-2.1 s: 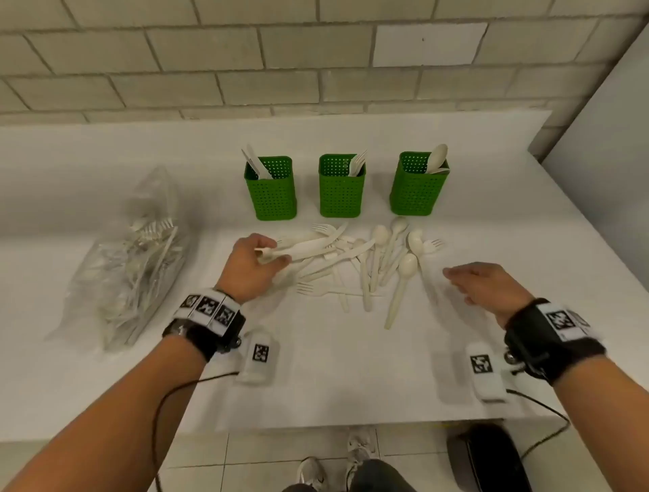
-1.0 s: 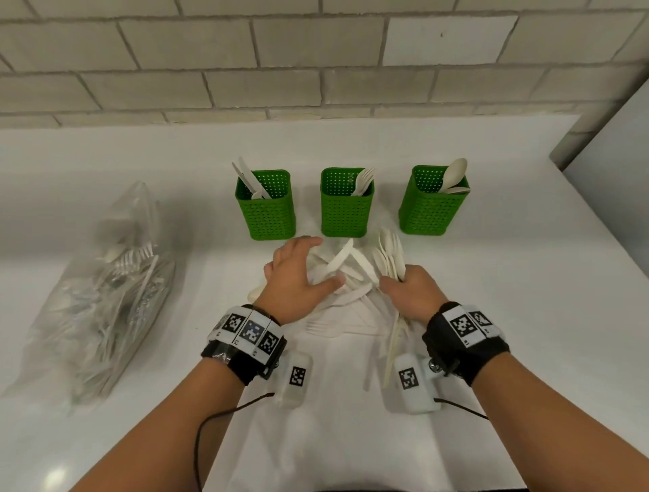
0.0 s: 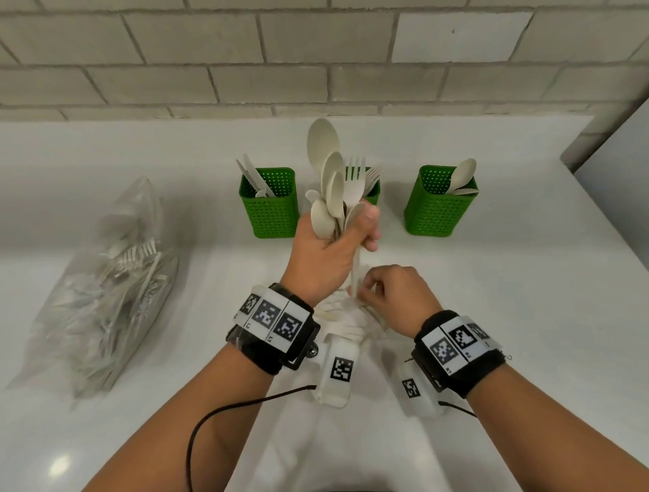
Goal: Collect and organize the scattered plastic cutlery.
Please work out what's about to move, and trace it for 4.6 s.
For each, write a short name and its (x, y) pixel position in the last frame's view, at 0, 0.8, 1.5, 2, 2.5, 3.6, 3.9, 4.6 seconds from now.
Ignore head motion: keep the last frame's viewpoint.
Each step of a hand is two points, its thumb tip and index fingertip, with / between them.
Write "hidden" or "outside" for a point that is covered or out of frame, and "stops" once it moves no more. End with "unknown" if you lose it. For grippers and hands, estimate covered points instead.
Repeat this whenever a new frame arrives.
bunch of white plastic cutlery: (337, 198) (250, 249) (222, 255) (346, 247) (325, 245) (233, 264) (262, 265) (290, 296)
left hand: (369, 209)/(371, 222) (282, 255)/(271, 273) (270, 261)/(253, 266) (374, 271)/(353, 237) (351, 258)/(344, 251) (256, 242)/(261, 252) (281, 233)/(296, 239) (288, 337)/(269, 315)
right hand: (349, 289)/(361, 292) (346, 355)/(326, 266) (347, 282)/(356, 285) (313, 276)/(314, 257) (335, 291)/(338, 281) (317, 236)/(305, 225) (302, 304)/(291, 288) (323, 302)/(322, 298)

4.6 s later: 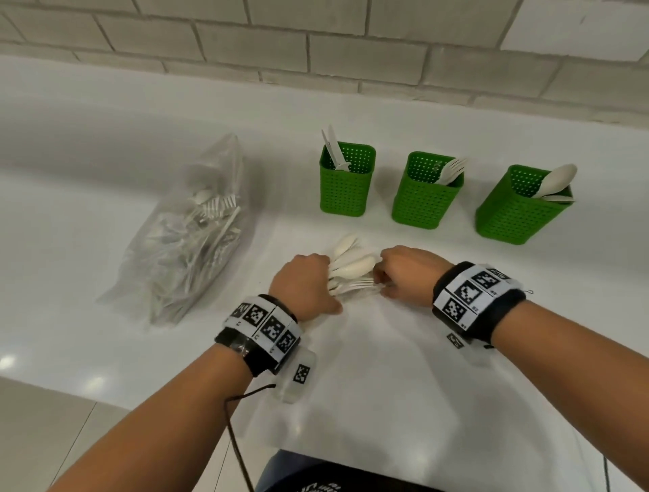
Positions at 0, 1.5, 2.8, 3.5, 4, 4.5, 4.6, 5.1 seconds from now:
bunch of white plastic cutlery: (351, 272) (415, 244) (382, 231) (380, 234) (376, 230) (369, 226) (371, 225) (381, 227)
left hand: (344, 310)/(328, 285) (424, 279)/(436, 253) (406, 250)/(416, 244) (407, 250)/(410, 236) (402, 250)/(402, 242) (399, 243)/(397, 234) (403, 245)/(404, 233) (412, 250)/(414, 245)
right hand: (381, 285)/(380, 280) (396, 287)/(395, 255) (471, 207)/(463, 214) (427, 245)/(428, 211) (438, 208)/(447, 238) (413, 242)/(437, 176) (412, 258)/(416, 220) (416, 207)/(425, 225)

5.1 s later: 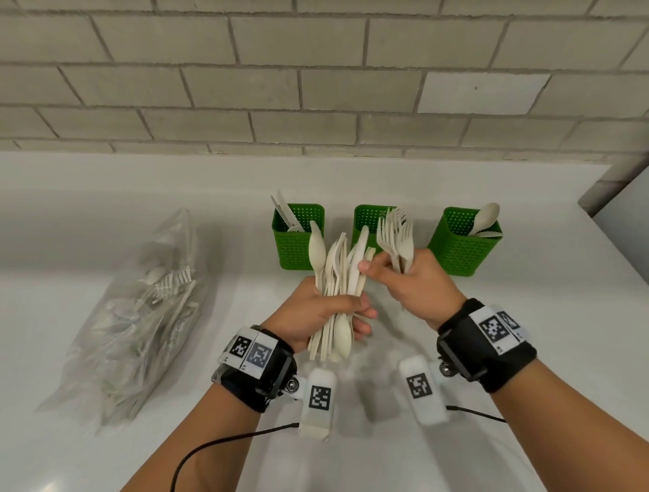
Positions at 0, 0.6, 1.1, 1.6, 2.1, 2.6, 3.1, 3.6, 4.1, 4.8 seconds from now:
bunch of white plastic cutlery: (335, 286) (323, 282) (317, 283) (322, 281) (332, 281) (331, 285) (318, 277) (335, 279) (312, 273) (331, 280)
left hand: (367, 305)/(368, 299) (349, 296)/(355, 290) (341, 297)/(345, 289) (348, 294)/(349, 291) (358, 296)/(360, 291) (358, 295)/(358, 288) (343, 290)/(341, 286) (359, 297)/(358, 294) (337, 280)/(339, 282) (362, 285)/(365, 276)
right hand: (364, 263)/(374, 279) (384, 251)/(393, 262) (371, 299)/(378, 258) (373, 253)/(381, 271) (374, 256)/(391, 275) (374, 260)/(387, 281) (372, 284)/(398, 233) (370, 246)/(379, 266) (402, 236)/(415, 235) (362, 255)/(376, 264)

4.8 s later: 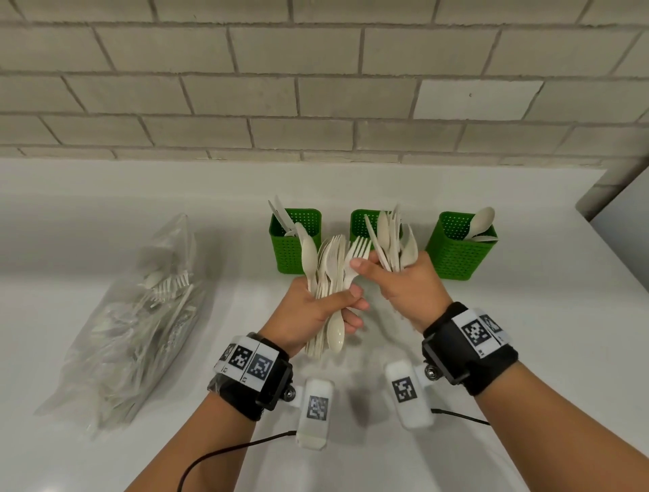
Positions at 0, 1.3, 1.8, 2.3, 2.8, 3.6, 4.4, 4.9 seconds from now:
bunch of white plastic cutlery: (327, 284) (310, 278) (319, 276) (324, 278) (323, 277) (319, 276) (332, 279) (347, 273)
left hand: (357, 289)/(360, 280) (340, 289)/(342, 294) (351, 288)/(342, 301) (349, 276)/(355, 287) (350, 274)/(360, 275) (345, 274)/(356, 295) (358, 284)/(362, 296) (349, 269)/(353, 294)
right hand: (357, 260)/(370, 268) (364, 274)/(381, 239) (359, 255)/(368, 271) (355, 258)/(365, 268) (345, 269)/(360, 264) (342, 267)/(354, 284) (343, 273)/(355, 279) (342, 263)/(352, 268)

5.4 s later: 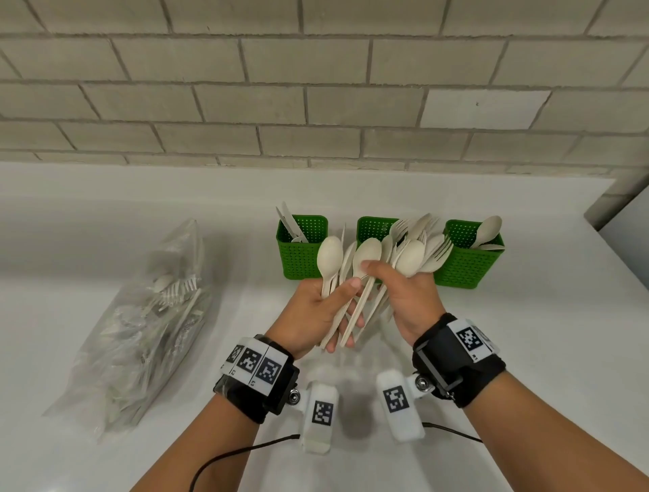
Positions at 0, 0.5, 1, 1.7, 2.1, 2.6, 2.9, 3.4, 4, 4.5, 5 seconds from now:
bunch of white plastic cutlery: (365, 279) (369, 278) (366, 277) (357, 312) (344, 300) (327, 292) (325, 291) (333, 286) stops
white plastic knife: hidden hidden hidden hidden hidden hidden hidden hidden hidden (362, 262) (378, 252)
left hand: (357, 278)/(367, 297) (352, 278)/(364, 317) (385, 307)/(372, 268) (380, 345)/(375, 299) (364, 324)/(366, 311) (357, 307)/(359, 297) (364, 309)/(353, 302) (366, 311)/(348, 307) (366, 314)/(354, 297) stops
right hand: (364, 264)/(369, 255) (346, 268)/(350, 267) (337, 296)/(344, 269) (339, 323)/(337, 306) (347, 343)/(352, 328) (346, 337)/(352, 323) (344, 273)/(353, 257) (339, 283)/(348, 250) (342, 273)/(353, 255) (376, 228)/(370, 230) (344, 251)/(347, 258)

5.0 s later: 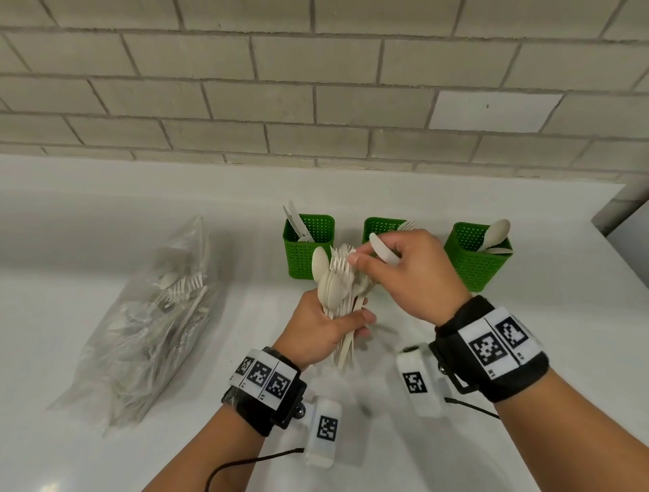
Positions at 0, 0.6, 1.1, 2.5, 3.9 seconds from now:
bunch of white plastic cutlery: (340, 289) (342, 291) (336, 289) (315, 278) (249, 263)
white plastic knife: (387, 254) (385, 241) (382, 245) (395, 267) (327, 227)
white plastic knife: hidden hidden hidden (374, 273) (337, 225)
left hand: (369, 313)/(364, 302) (368, 312)/(365, 307) (361, 310)/(356, 308) (357, 295)/(349, 293) (281, 267)/(287, 260)
right hand: (353, 252)/(355, 259) (349, 245)/(355, 257) (346, 254)/(343, 256) (394, 208)/(365, 223) (324, 222)/(319, 217)

